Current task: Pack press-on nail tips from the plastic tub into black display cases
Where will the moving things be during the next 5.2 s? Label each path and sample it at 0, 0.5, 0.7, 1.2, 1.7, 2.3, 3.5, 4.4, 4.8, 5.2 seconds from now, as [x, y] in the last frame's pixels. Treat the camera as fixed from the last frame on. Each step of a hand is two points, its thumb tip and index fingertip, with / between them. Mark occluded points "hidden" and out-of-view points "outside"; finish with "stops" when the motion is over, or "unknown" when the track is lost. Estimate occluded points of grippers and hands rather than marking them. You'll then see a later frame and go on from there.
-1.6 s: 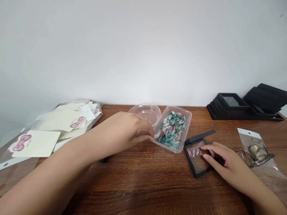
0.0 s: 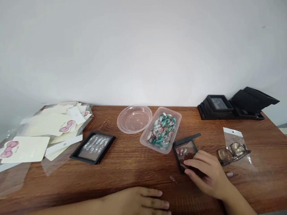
right hand: [188, 167]/[184, 164] [175, 189]/[173, 179] [172, 189]/[170, 180] [176, 186]/[173, 185] [184, 199]/[177, 191] outside/[181, 201] outside [187, 195]/[179, 197] [184, 192]/[180, 191] [197, 190]/[193, 174]

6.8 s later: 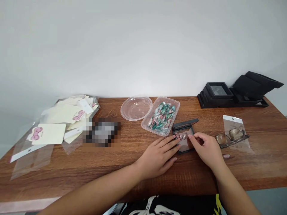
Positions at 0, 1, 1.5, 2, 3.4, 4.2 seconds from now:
left hand: [176, 158]/[181, 147] [174, 157]/[183, 144] [174, 159]/[183, 143] [174, 160]/[182, 144] [173, 163]/[181, 145] [173, 164]/[181, 144]
right hand: [189, 135]/[191, 144] [187, 138]/[188, 135] [183, 138]/[184, 133] [187, 136]/[186, 132] unknown

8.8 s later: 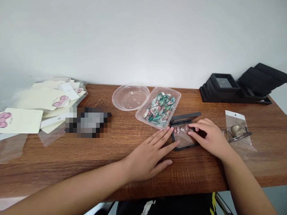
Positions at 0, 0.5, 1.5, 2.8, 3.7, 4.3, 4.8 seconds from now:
right hand: [189, 131]/[187, 127] [188, 131]/[184, 124] [188, 132]/[189, 133] [181, 133]/[181, 130] [185, 134]/[185, 129] [190, 130]/[188, 128] [160, 108]/[157, 108]

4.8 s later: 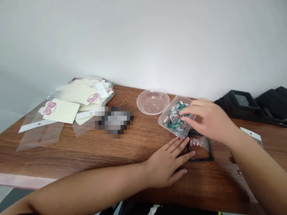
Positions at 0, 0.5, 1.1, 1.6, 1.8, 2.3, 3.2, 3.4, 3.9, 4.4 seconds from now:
small stack of pink nail tips: hidden hidden hidden hidden [168, 114] [171, 110] [228, 135] [219, 132] [185, 151] [186, 150]
left hand: [186, 172]/[195, 152] [187, 173]/[195, 153] [187, 174]/[194, 153] [187, 173]/[194, 153] [187, 174]/[194, 153] [187, 173]/[194, 154] [186, 172]/[195, 155] [184, 170]/[194, 163] [182, 161]/[187, 141] [184, 153]/[191, 148]
right hand: [184, 118]/[180, 118] [172, 119]/[168, 118] [171, 119]/[170, 119] [172, 118]/[170, 120] [171, 113]/[168, 116] [174, 109]/[168, 112] [220, 136]/[219, 132] [215, 133]/[212, 132] [186, 151]/[185, 153] [184, 150]/[183, 153]

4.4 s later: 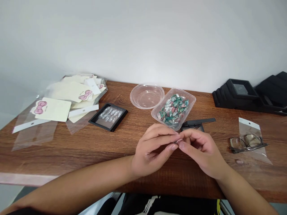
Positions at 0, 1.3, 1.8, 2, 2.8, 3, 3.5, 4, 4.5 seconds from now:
small stack of pink nail tips: [178, 142] [180, 140] [186, 137] [186, 139] [181, 145] [180, 145] [179, 139] [178, 137] [179, 136]
left hand: [177, 144]/[183, 139] [177, 144]/[185, 136] [175, 137]/[179, 134] [167, 117]/[170, 115] [182, 152]/[189, 137] [182, 152]/[188, 138] [179, 142]/[184, 135] [176, 139]/[182, 133] [178, 141]/[182, 131]
right hand: [177, 142]/[176, 145] [182, 140]/[187, 156] [189, 138]/[183, 147] [189, 140]/[182, 148] [180, 143]/[181, 157] [179, 144]/[180, 157] [180, 136]/[176, 141] [178, 138]/[176, 141] [180, 138]/[179, 143]

